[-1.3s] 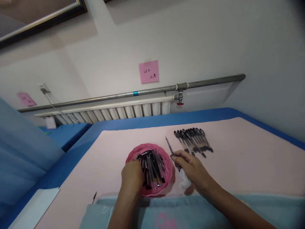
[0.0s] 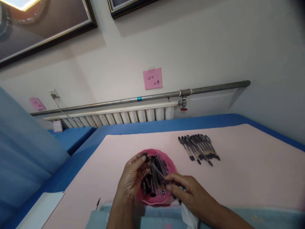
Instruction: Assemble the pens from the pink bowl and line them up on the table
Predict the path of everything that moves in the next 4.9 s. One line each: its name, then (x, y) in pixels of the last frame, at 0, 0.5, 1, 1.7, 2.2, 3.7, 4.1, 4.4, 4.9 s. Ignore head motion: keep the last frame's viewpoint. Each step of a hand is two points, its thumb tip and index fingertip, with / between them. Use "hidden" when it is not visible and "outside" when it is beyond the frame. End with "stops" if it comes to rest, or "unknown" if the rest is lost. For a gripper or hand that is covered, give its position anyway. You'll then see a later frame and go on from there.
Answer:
clear pen with black end: (165, 181) (167, 179) (169, 178) (177, 167) (177, 166) (177, 168) (172, 175) (169, 181) (169, 186)
crumpled white tissue: (189, 218) (188, 218) (190, 216) (194, 195) (191, 191) (191, 194) (192, 213) (193, 220) (194, 224)
black pen grip: (146, 156) (158, 166) (164, 169) (171, 155) (171, 155) (171, 156) (165, 164) hidden hidden
small pen tip cone: hidden hidden hidden hidden hidden hidden (150, 160) (150, 160) (153, 173)
left hand: (147, 157)/(146, 155) (159, 161)/(157, 161) (165, 163)/(161, 167) (138, 155)/(138, 156) (137, 168)/(140, 169) (142, 170)/(147, 170) (151, 160)/(147, 158) (150, 159)/(146, 157) (152, 170)/(151, 167)
right hand: (166, 184)/(163, 189) (168, 183)/(166, 188) (169, 182)/(169, 186) (174, 166)/(175, 170) (175, 166)/(177, 171) (175, 167)/(177, 173) (172, 177)/(167, 175) (170, 183)/(162, 182) (170, 189)/(164, 190)

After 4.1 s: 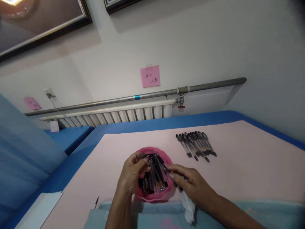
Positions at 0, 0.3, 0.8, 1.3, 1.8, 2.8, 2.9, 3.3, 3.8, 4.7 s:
clear pen with black end: (169, 172) (166, 178) (167, 183) (162, 175) (162, 176) (165, 176) (165, 176) (167, 176) (167, 178) (164, 180)
crumpled white tissue: (189, 208) (189, 215) (190, 219) hidden hidden (183, 204) (185, 204) (187, 206) (187, 208) (187, 217)
small pen tip cone: (148, 158) (147, 158) (151, 170) (149, 159) (152, 159) (154, 157) (155, 158) (155, 157) (154, 158) (153, 162)
left hand: (149, 157)/(145, 156) (147, 157)/(144, 155) (150, 167)/(148, 165) (150, 152)/(147, 156) (152, 154)/(153, 157) (153, 153)/(155, 157) (155, 155)/(154, 158) (154, 155)/(154, 158) (154, 156)/(154, 159) (154, 157)/(152, 165)
right hand: (169, 174)/(164, 172) (167, 179)/(159, 179) (168, 186)/(161, 187) unknown

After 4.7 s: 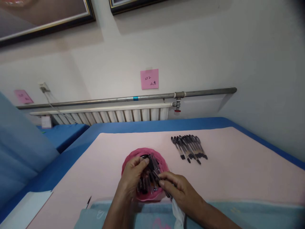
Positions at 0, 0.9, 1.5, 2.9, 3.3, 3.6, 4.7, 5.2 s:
clear pen with black end: (159, 179) (162, 172) (163, 172) (158, 177) (159, 174) (171, 158) (201, 155) (196, 155)
crumpled white tissue: (178, 215) (181, 207) (182, 207) (179, 214) (179, 211) (184, 185) (215, 181) (211, 183)
small pen tip cone: (149, 162) (152, 156) (152, 155) hidden hidden hidden hidden hidden
black and clear pen cap: hidden hidden (136, 156) (144, 157) (150, 161) (164, 148) hidden hidden
left hand: (150, 157)/(147, 165) (139, 167)/(141, 163) (138, 157)/(137, 155) (145, 155)/(142, 157) (151, 161)/(150, 162) (154, 161)/(154, 160) (154, 165)/(156, 164) (157, 168)/(158, 169)
right hand: (159, 181)/(158, 187) (162, 172)/(161, 175) (163, 173)/(161, 175) (160, 183)/(159, 185) (161, 182)/(162, 179) (173, 164)/(174, 163) (205, 162)/(204, 165) (201, 165)/(204, 167)

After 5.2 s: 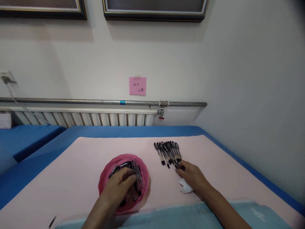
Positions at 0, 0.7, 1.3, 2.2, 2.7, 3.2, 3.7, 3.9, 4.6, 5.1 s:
clear pen with black end: (174, 160) (169, 156) hidden hidden hidden hidden hidden hidden hidden hidden
crumpled white tissue: (185, 186) (182, 184) (172, 200) (168, 203) (153, 198) (143, 202) (152, 196) (154, 211) (154, 215) (153, 216)
pen ink refill: hidden hidden hidden hidden hidden hidden (116, 161) (117, 162) (120, 163) (125, 165)
clear pen barrel: hidden hidden hidden hidden hidden hidden (146, 171) (139, 181) (138, 183) (137, 182)
left hand: (137, 175)/(139, 176) (125, 167)/(126, 169) (119, 170)/(121, 171) (133, 173)/(131, 172) (132, 176)/(131, 171) (129, 177)/(130, 175) (119, 160)/(117, 162) (120, 160)/(117, 161) (121, 161)/(119, 161) (127, 165)/(125, 165)
right hand: (178, 169)/(180, 172) (174, 165)/(174, 168) (159, 175)/(161, 180) (156, 179)/(157, 183) (145, 174)/(142, 176) (136, 176)/(134, 175) (142, 173)/(139, 177) (144, 187)/(142, 194) (143, 189)/(139, 193) (141, 188)/(138, 192)

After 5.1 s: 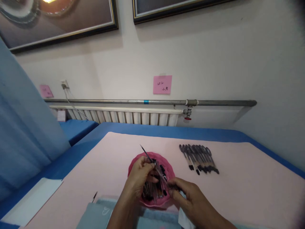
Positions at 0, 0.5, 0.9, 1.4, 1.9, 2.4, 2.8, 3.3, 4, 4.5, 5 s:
crumpled white tissue: (185, 219) (187, 204) (188, 202) (188, 202) (189, 204) (197, 204) (203, 209) (195, 207) (192, 201) (193, 197) (193, 198)
pen ink refill: (152, 162) (176, 164) (178, 165) (178, 165) (177, 165) hidden hidden hidden hidden hidden hidden
clear pen barrel: (165, 181) (177, 175) (179, 174) (179, 174) (178, 173) (186, 167) (189, 170) (193, 170) (192, 170) stops
small black pen end plug: hidden hidden hidden hidden hidden (162, 174) (169, 173) (171, 173) stops
left hand: (155, 163)/(153, 162) (152, 162)/(153, 163) (141, 165)/(144, 168) (140, 174)/(144, 174) (144, 171)/(147, 172) (162, 173)/(156, 167) (171, 171)/(165, 172) (172, 171)/(167, 171) (172, 171)/(166, 174) (173, 171)/(168, 169) (173, 171)/(169, 170)
right hand: (170, 189)/(166, 192) (176, 176)/(175, 177) (179, 175)/(178, 177) (179, 176)/(178, 177) (179, 176)/(178, 178) (180, 172)/(182, 171) (183, 172)/(186, 168) (183, 172)/(186, 168) (181, 168)/(185, 170) (182, 167)/(186, 172) (180, 168)/(183, 169)

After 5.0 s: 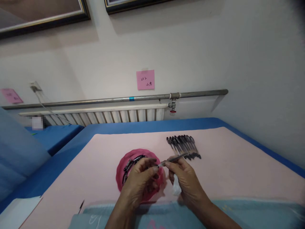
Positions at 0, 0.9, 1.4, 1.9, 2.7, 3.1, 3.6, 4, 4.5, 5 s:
crumpled white tissue: (177, 186) (174, 187) (178, 185) (176, 184) (175, 186) (175, 187) (174, 193) (169, 216) (170, 218) (171, 215)
clear pen barrel: (173, 160) (169, 162) (170, 160) (169, 161) (168, 163) (167, 163) (165, 164) (149, 181) (149, 182) (152, 181)
small black pen end plug: (158, 167) (154, 169) (160, 171) (172, 178) (172, 180) (172, 180) (170, 183) (159, 200) (160, 201) (162, 202)
black pen grip: hidden hidden hidden hidden hidden hidden (128, 166) (129, 156) (132, 158) (141, 161)
left hand: (157, 165)/(155, 164) (156, 162)/(155, 171) (150, 160)/(148, 168) unknown
right hand: (164, 161)/(168, 161) (163, 161)/(167, 162) (166, 159)/(168, 162) (167, 160)/(167, 166) (165, 161)/(170, 170) (165, 162)/(169, 169) (162, 165)/(166, 172) (150, 187)/(153, 195) (150, 187)/(153, 195) (150, 183)/(155, 191)

